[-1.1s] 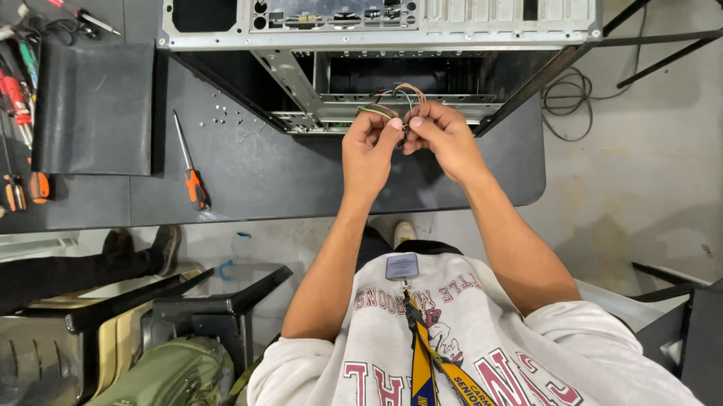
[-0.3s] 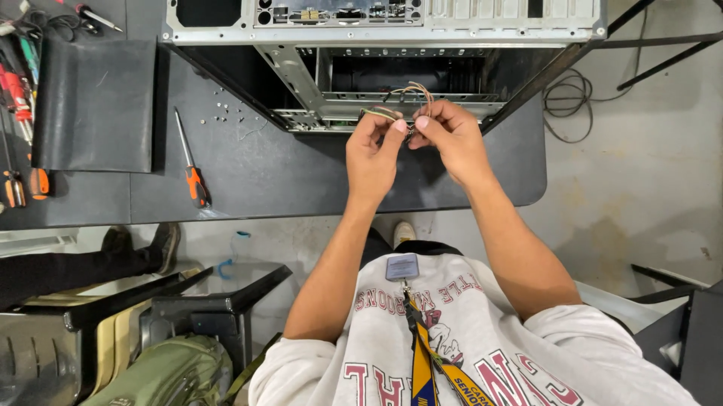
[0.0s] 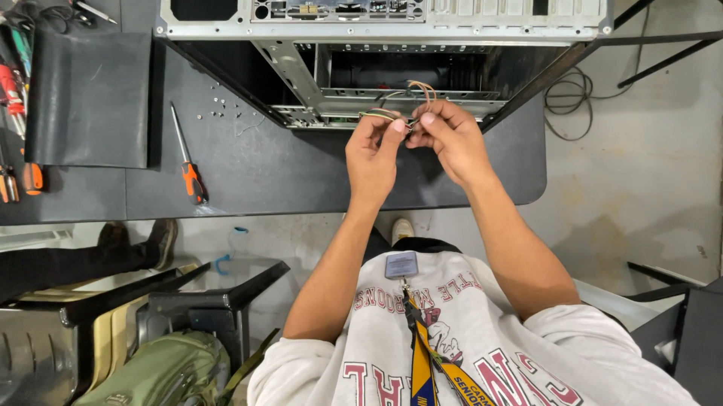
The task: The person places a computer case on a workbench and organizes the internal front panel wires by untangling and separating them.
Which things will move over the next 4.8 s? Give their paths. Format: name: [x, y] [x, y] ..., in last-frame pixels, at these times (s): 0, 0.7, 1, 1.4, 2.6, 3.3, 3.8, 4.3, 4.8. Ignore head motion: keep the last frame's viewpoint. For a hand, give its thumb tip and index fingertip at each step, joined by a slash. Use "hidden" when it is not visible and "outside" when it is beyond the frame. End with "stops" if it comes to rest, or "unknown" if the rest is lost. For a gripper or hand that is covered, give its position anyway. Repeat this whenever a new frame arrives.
bundle of multicolored front panel wires: [407, 112] [412, 114] [412, 117] [407, 117] [411, 121] [408, 112] [400, 121] [401, 134] [403, 143]
left hand: [398, 121]/[397, 119] [391, 117]/[391, 116] [386, 118]/[386, 119] [382, 118]/[383, 117] [413, 138]/[405, 126] [413, 134]/[411, 128] [405, 139]/[399, 132] [389, 139]/[389, 131] [385, 178]/[383, 165]
right hand: [424, 116]/[416, 114] [417, 112]/[416, 115] [423, 113]/[419, 109] [423, 115]/[420, 111] [419, 127]/[419, 119] [419, 122]/[417, 117] [412, 130]/[412, 134] [418, 133]/[413, 129] [425, 140]/[428, 142]

